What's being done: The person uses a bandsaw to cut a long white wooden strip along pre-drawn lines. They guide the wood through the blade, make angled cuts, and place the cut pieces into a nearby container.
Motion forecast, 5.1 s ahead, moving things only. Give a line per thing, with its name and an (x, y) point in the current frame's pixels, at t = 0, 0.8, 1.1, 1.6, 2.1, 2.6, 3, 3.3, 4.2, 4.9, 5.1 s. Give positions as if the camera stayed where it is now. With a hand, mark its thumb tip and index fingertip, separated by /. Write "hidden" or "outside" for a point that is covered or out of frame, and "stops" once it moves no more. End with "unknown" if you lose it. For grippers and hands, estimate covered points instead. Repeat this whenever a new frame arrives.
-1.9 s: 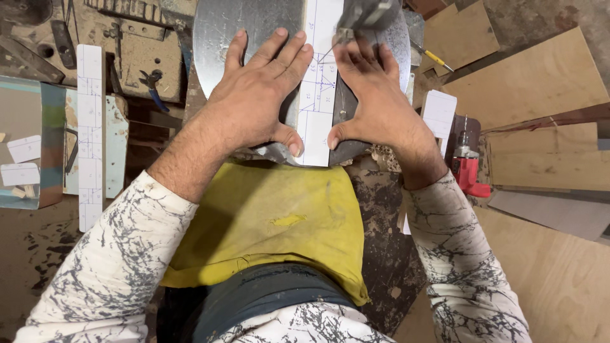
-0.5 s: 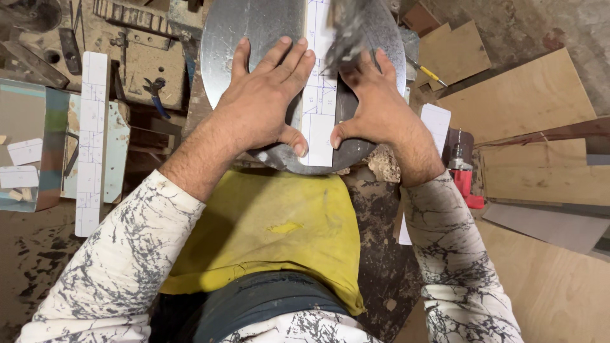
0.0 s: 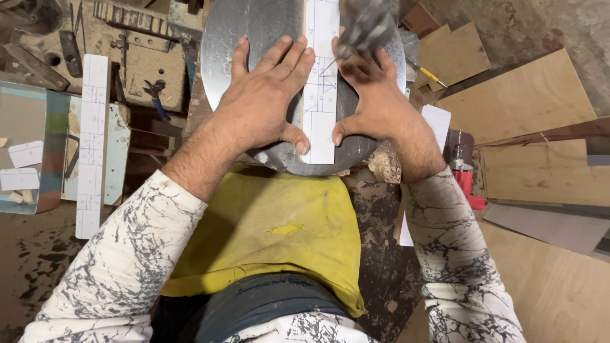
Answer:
long white wooden strip with drawn lines: (321, 72) (320, 72) (318, 72) (318, 71) (319, 69) (320, 67) (321, 66) (322, 65) (317, 59) (309, 64) (313, 69)
left hand: (302, 155)/(308, 51) (300, 151)/(308, 46) (300, 149)/(306, 44) (298, 147)/(308, 45) (300, 145)/(307, 42) (302, 143)/(307, 38) (303, 140)/(308, 35) (305, 142)/(308, 34) (313, 131)/(311, 42) (309, 89)/(313, 55) (309, 90)/(318, 56)
right hand: (329, 141)/(337, 61) (330, 140)/(339, 60) (330, 136)/(335, 60) (328, 138)/(338, 61) (328, 133)/(333, 62) (332, 130)/(337, 54) (333, 128)/(337, 53) (336, 124)/(346, 56) (319, 142)/(341, 97) (353, 127)/(350, 82) (353, 130)/(351, 86)

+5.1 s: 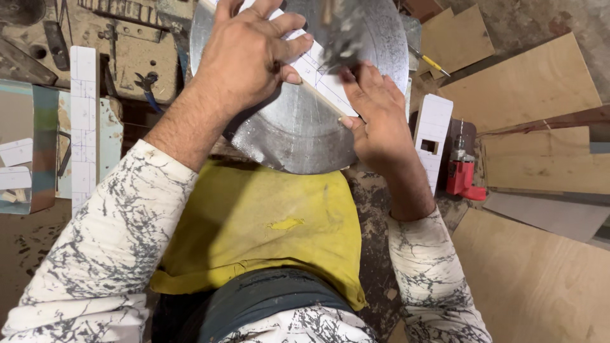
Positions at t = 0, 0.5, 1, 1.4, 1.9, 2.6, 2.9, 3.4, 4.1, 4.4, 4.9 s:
long white wooden strip with drawn lines: (305, 57) (306, 63) (302, 55) (302, 55) (304, 54) (302, 53) (304, 55) (304, 57) (285, 58) (287, 55) (287, 29)
left hand: (302, 80)/(310, 43) (303, 83)/(309, 45) (297, 78)/(307, 41) (300, 74)/(308, 38) (301, 72)/(307, 37) (302, 72)/(305, 35) (304, 73)/(307, 34) (302, 81)/(298, 46) (308, 84)/(298, 50) (302, 80)/(294, 43) (290, 63)/(288, 27)
right hand: (348, 120)/(345, 74) (336, 117)/(341, 73) (334, 113)/(337, 74) (333, 112)/(336, 66) (336, 108)/(338, 68) (336, 105)/(337, 72) (339, 103)/(341, 75) (344, 102)/(346, 72) (350, 101)/(346, 72) (347, 95)/(349, 70) (344, 73)/(340, 54)

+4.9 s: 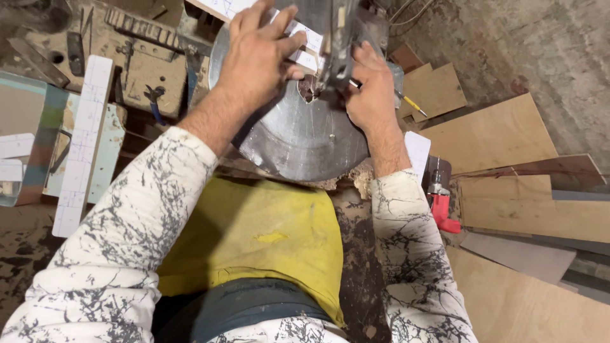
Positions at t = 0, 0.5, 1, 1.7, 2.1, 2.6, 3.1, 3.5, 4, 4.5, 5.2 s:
long white wooden strip with drawn lines: (297, 40) (308, 31) (325, 38) (309, 21) (294, 12) (298, 7) (324, 37) (339, 70) (364, 115) (365, 181) (263, 121)
small white wooden offcut: hidden (232, 82) (208, 156) (209, 139) (13, 168) hidden hidden hidden hidden hidden hidden
left hand: (297, 70)/(299, 38) (223, 100)/(213, 81) (204, 162)/(199, 155) (204, 151)/(196, 144) (31, 178)/(15, 182) (135, 192)/(121, 190) (178, 137)/(167, 123) (260, 131)/(256, 115) (264, 145)/(262, 131) (309, 179)/(316, 152) (273, 150)/(276, 104)
right hand: (344, 83)/(342, 66) (344, 85)/(352, 78) (348, 91)/(351, 64) (349, 93)/(353, 66) (349, 95)/(348, 70) (350, 92)/(353, 66) (342, 126)/(361, 99) (337, 148)/(359, 129) (367, 210)/(391, 183) (414, 252)/(420, 226) (338, 156)/(347, 123)

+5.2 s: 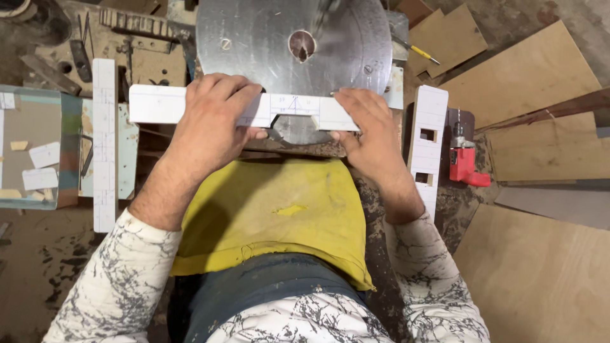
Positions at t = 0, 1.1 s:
long white wooden strip with drawn lines: (250, 109) (245, 88)
left hand: (265, 137)/(260, 89) (266, 112)/(266, 70)
right hand: (334, 135)/(338, 98) (327, 115)/(334, 77)

